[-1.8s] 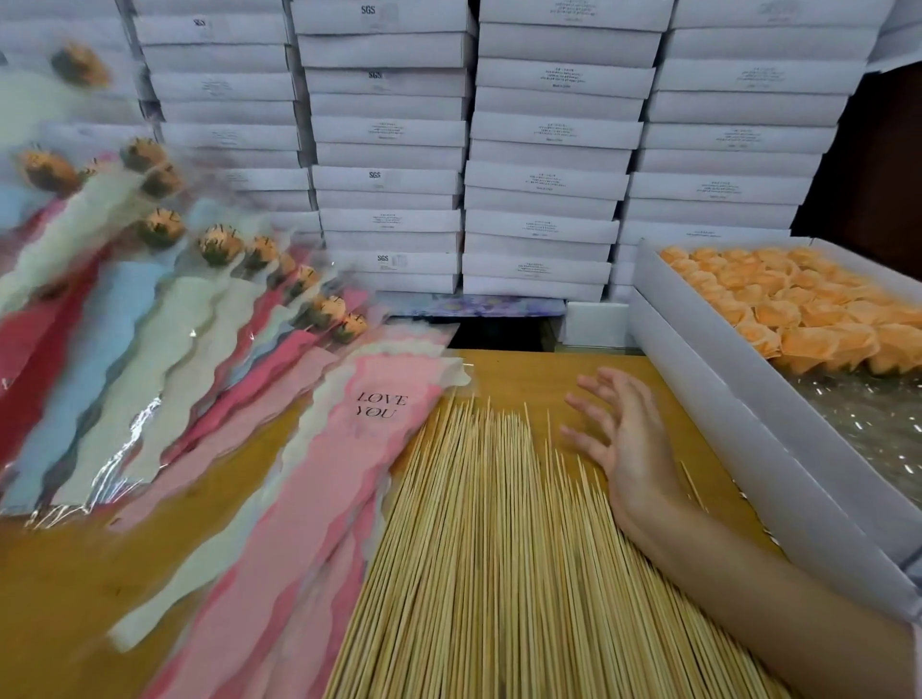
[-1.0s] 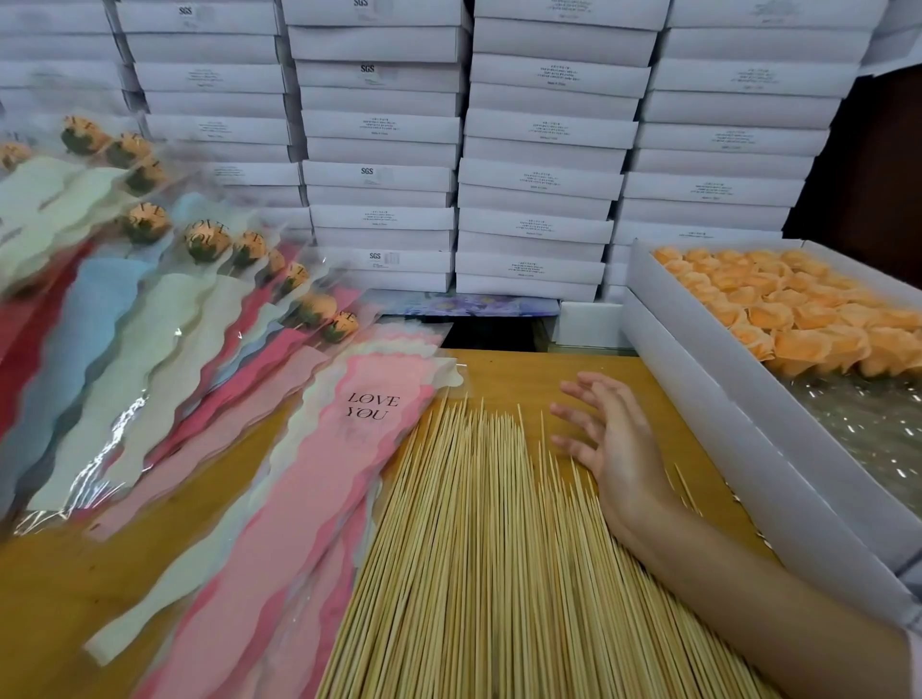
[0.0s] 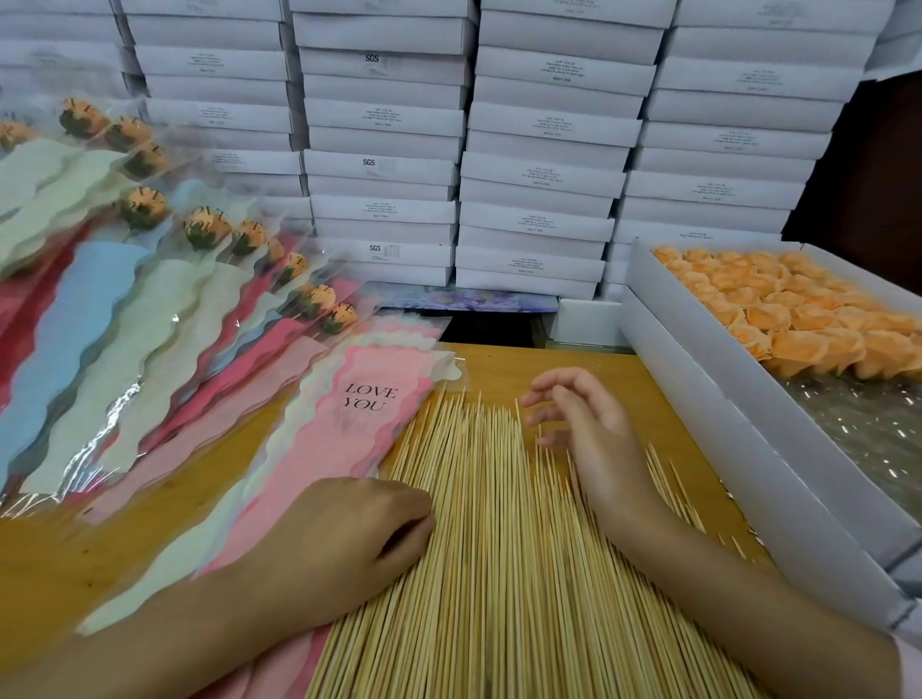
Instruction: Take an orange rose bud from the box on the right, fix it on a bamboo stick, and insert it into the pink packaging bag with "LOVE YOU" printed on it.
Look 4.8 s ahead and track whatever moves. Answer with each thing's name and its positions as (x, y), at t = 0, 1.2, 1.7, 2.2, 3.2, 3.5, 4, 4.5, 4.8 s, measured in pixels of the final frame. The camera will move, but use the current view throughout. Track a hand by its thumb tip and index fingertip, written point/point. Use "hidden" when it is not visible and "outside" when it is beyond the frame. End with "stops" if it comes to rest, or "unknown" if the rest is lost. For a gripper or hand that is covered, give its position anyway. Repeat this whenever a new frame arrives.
orange rose bud: (798, 352) (789, 341) (790, 338) (800, 251) (499, 431) (465, 459) (453, 472) (411, 412) (405, 413)
left hand: (437, 517)/(398, 539) (433, 517)/(399, 541) (432, 520)/(399, 542) (431, 517)/(398, 539) (437, 494)/(402, 522) (444, 482)/(453, 438) (456, 501)/(445, 460) (409, 457)/(423, 420) (412, 454)/(425, 426)
right hand: (557, 390)/(530, 390) (769, 365)/(772, 329) (759, 358)/(783, 336) (749, 281)/(805, 243) (498, 432)/(486, 409) (484, 461)/(460, 433) (467, 490)/(451, 438) (489, 465)/(500, 429) (495, 461)/(498, 431)

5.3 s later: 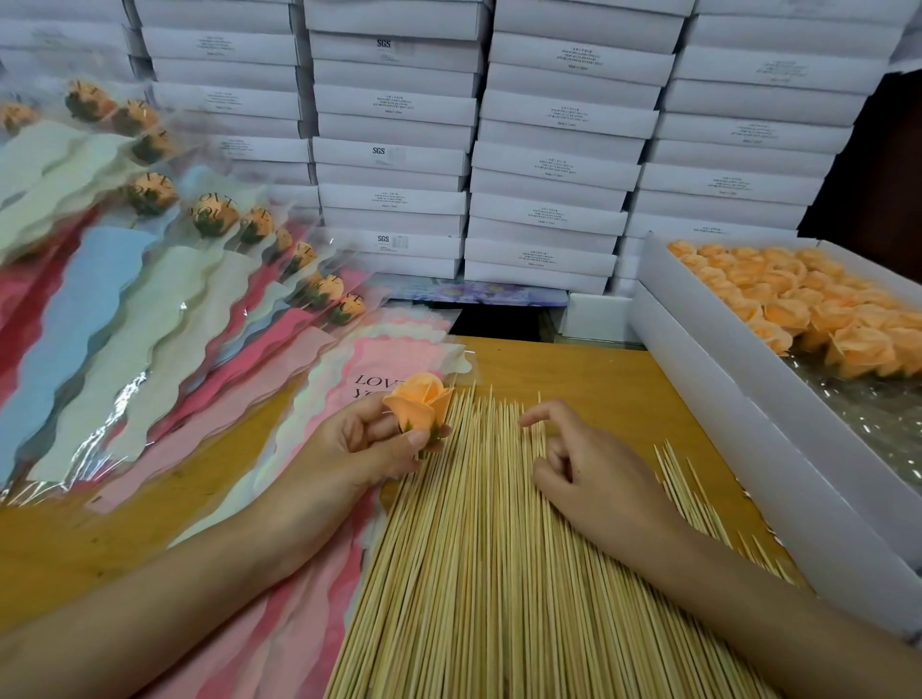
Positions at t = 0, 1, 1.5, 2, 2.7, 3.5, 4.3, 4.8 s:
orange rose bud: (419, 405) (411, 406) (412, 407) (416, 410) (411, 407) (413, 408) (425, 426) (356, 348)
bamboo stick: (549, 526) (578, 511) (600, 558) (601, 563) (602, 565) (605, 565) (609, 571) (544, 495)
left hand: (428, 436)/(440, 418) (420, 412)/(431, 398) (418, 425)/(428, 396) (418, 432)/(423, 398) (422, 432)/(418, 406) (420, 430)/(422, 403) (428, 448)/(429, 398) (349, 357)/(354, 328)
right hand: (529, 452)/(512, 419) (545, 414)/(544, 356) (491, 470)/(446, 439) (486, 479)/(443, 454) (482, 477)/(440, 451) (484, 475)/(440, 452) (486, 478)/(446, 453) (497, 473)/(461, 488)

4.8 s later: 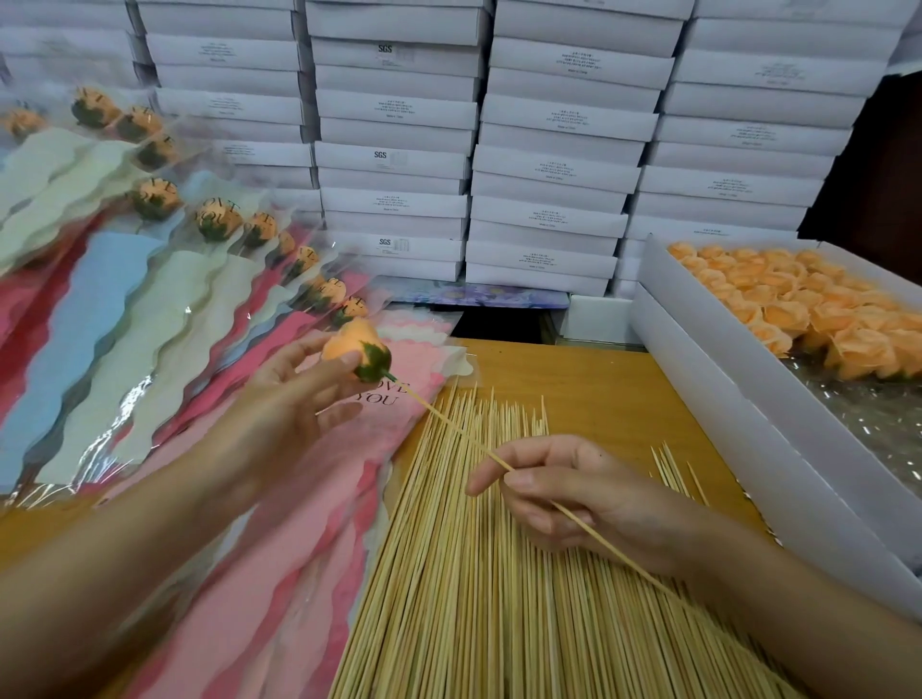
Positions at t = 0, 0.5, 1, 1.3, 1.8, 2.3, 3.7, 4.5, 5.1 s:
orange rose bud: (359, 352) (515, 277) (548, 284) (548, 285) (543, 287) (546, 290) (604, 287) (780, 251) (809, 291)
bamboo stick: (545, 497) (578, 447) (581, 456) (580, 456) (576, 453) (577, 457) (590, 462) (612, 391) (615, 384)
light pink LOVE YOU packaging bag: (288, 519) (288, 519) (283, 520) (282, 520) (280, 513) (279, 508) (395, 608) (388, 632) (400, 631)
left hand: (352, 360)/(357, 332) (365, 436)/(350, 384) (351, 430)/(348, 399) (348, 427)/(342, 409) (328, 396)/(332, 396) (310, 388)/(330, 386) (407, 511)/(456, 413) (448, 441)/(448, 440) (448, 435)/(441, 441)
right hand: (498, 475)/(463, 490) (550, 407)/(520, 398) (555, 403)/(532, 393) (552, 403)/(530, 396) (550, 405)/(528, 399) (553, 403)/(527, 398) (588, 392)/(556, 375) (642, 354)/(626, 337) (635, 365)/(622, 351)

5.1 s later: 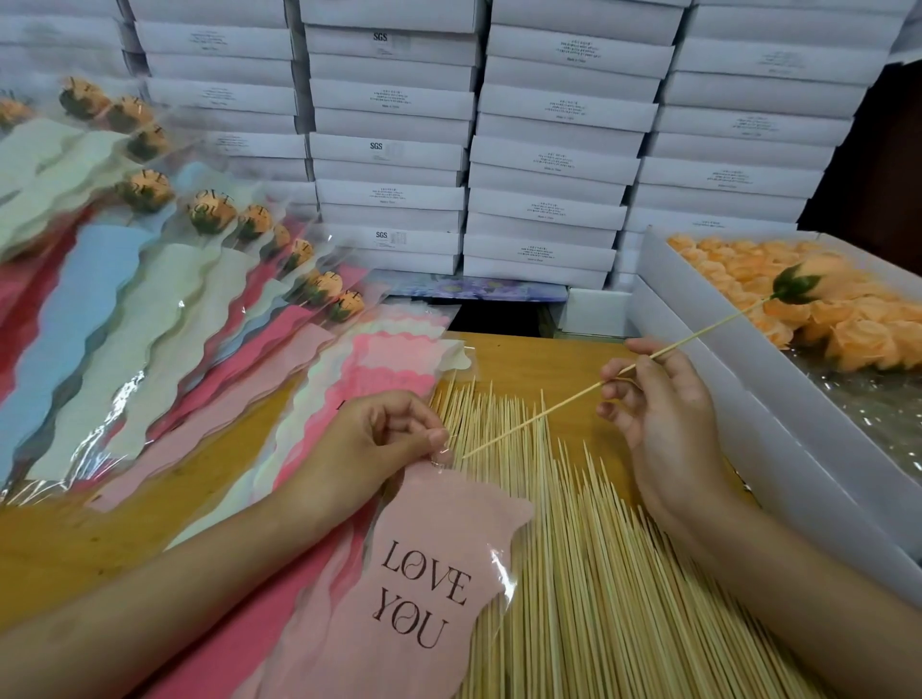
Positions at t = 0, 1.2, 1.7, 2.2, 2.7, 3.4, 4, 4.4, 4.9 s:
orange rose bud: (812, 281) (599, 306) (633, 304) (645, 321) (567, 341) (542, 352) (561, 370) (542, 389) (533, 395)
bamboo stick: (615, 376) (473, 495) (499, 463) (495, 477) (464, 498) (457, 497) (463, 503) (446, 523) (439, 530)
light pink LOVE YOU packaging bag: (399, 627) (399, 612) (415, 590) (415, 591) (414, 590) (406, 582) (402, 594) stops
left hand: (447, 429)/(439, 435) (445, 429)/(447, 383) (466, 511)/(484, 492) (464, 514)/(482, 495) (463, 513)/(467, 494) (465, 495)/(479, 471) (464, 509)/(471, 507) (463, 510)/(455, 510) (462, 505)/(489, 479)
right hand: (635, 358)/(622, 343) (506, 425)/(493, 431) (542, 396)/(537, 370) (592, 366)/(612, 324) (553, 391)/(528, 361) (558, 392)/(544, 416) (568, 386)/(567, 353) (561, 392)/(545, 368) (549, 399)/(539, 378)

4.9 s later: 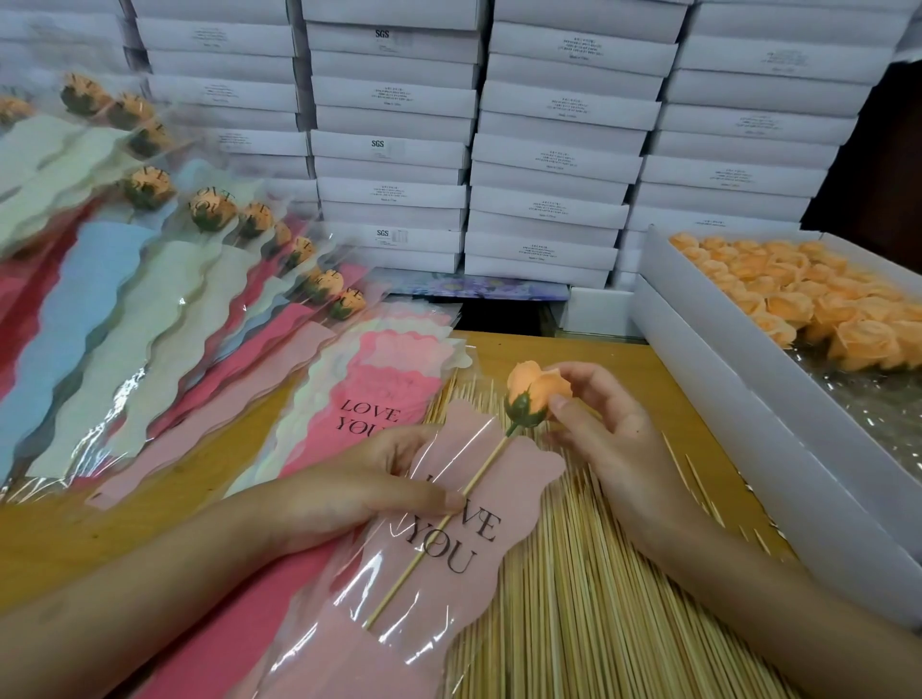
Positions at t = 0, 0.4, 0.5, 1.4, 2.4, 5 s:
orange rose bud: (534, 393) (518, 411) (515, 428) (501, 444) (470, 471) hidden
bamboo stick: (439, 529) (429, 542) (423, 551) (413, 560) (384, 573) hidden
light pink LOVE YOU packaging bag: (399, 594) (396, 594) (395, 594) (389, 593) (373, 596) hidden
left hand: (462, 503)/(489, 478) (461, 505)/(485, 474) (464, 503)/(484, 475) (458, 446)/(469, 461) (445, 444)/(477, 453) unknown
right hand: (550, 398)/(540, 377) (536, 413)/(527, 391) (530, 416)/(524, 394) (520, 424)/(526, 418) (495, 460)/(523, 452) (649, 369)/(619, 374)

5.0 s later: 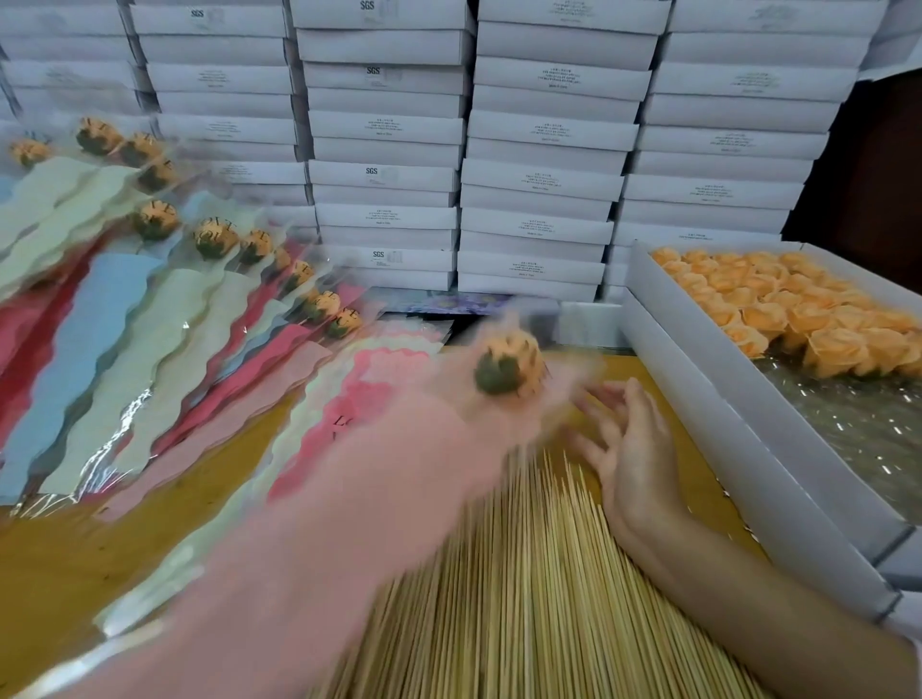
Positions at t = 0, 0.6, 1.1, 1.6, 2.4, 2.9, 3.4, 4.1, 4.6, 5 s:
right hand: (625, 380)/(597, 386) (610, 386)/(586, 384) (602, 391)/(577, 386) (598, 392)/(572, 389) (582, 401)/(559, 399) (511, 388)/(500, 390) unknown

